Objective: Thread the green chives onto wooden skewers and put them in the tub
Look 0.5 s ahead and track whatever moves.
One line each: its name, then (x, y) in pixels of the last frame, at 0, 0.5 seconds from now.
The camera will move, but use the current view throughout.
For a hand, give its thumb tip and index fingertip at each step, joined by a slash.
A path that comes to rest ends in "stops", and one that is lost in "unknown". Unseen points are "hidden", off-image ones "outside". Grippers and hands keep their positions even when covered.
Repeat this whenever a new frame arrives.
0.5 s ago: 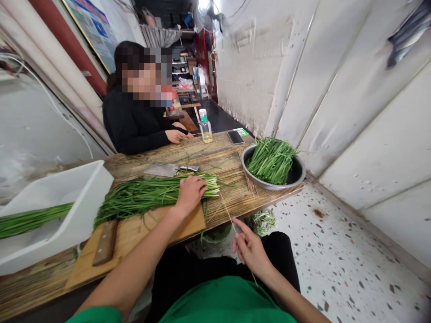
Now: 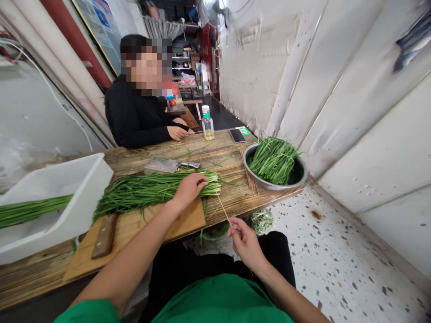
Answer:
right hand: (232, 229)/(228, 220) (225, 219)/(222, 211)

